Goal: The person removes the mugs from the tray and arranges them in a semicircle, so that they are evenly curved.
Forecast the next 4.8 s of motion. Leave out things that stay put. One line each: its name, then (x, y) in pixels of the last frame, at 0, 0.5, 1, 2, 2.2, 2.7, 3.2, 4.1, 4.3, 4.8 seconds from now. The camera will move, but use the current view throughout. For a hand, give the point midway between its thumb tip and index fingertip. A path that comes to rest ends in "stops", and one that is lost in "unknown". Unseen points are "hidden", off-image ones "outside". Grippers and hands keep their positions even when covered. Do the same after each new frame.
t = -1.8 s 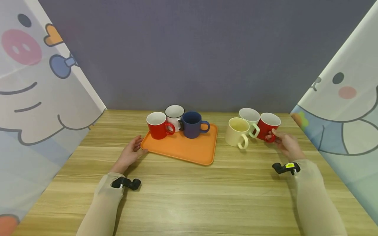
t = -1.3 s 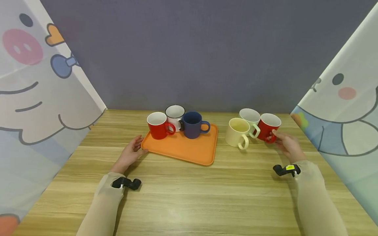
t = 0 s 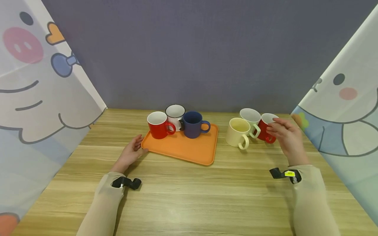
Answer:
right hand: (277, 122) (253, 124) (231, 128) (193, 138) (187, 137) (177, 133) (172, 131) (159, 139) (159, 139) (162, 139)

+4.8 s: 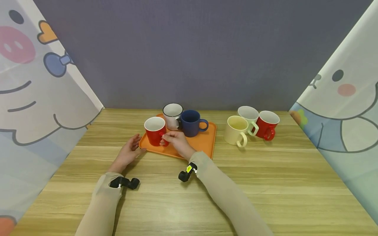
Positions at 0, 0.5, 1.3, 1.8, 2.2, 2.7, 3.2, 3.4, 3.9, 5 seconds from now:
red mug with white interior: (155, 131) (160, 132) (169, 127) (181, 122) (194, 118) (217, 109) (239, 108) (247, 109) (270, 110) (299, 121)
right hand: (160, 138) (165, 137) (179, 132) (192, 128) (206, 123) (230, 115) (254, 114) (263, 115) (287, 115) (315, 128)

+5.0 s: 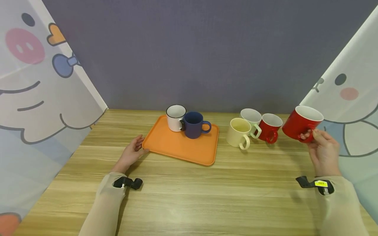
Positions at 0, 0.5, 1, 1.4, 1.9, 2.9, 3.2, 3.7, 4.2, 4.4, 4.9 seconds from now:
red mug with white interior: (302, 123) (300, 131) (293, 136) (290, 138) stops
right hand: (318, 131) (314, 137) (307, 141) (302, 144) (298, 148) (302, 147) (307, 143) (297, 140) (263, 143) (250, 145) (220, 150)

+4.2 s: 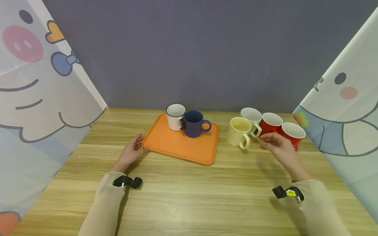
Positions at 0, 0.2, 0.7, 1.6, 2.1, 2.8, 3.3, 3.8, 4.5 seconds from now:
right hand: (263, 143) (250, 145) (220, 149) (189, 138) (183, 133) (179, 132) (176, 126) (174, 126) (172, 130)

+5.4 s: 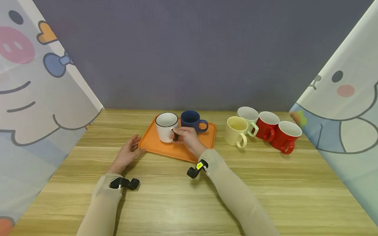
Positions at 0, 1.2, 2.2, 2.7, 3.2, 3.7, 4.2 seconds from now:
white mug with black rim and handle: (167, 127) (177, 120) (211, 112) (234, 112) (261, 114) (286, 122) (312, 130)
right hand: (170, 132) (185, 128) (223, 124) (248, 125) (276, 129) (301, 136) (327, 146)

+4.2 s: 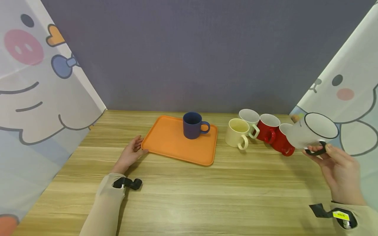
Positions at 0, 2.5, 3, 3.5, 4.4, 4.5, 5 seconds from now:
white mug with black rim and handle: (312, 131) hidden hidden (302, 155) stops

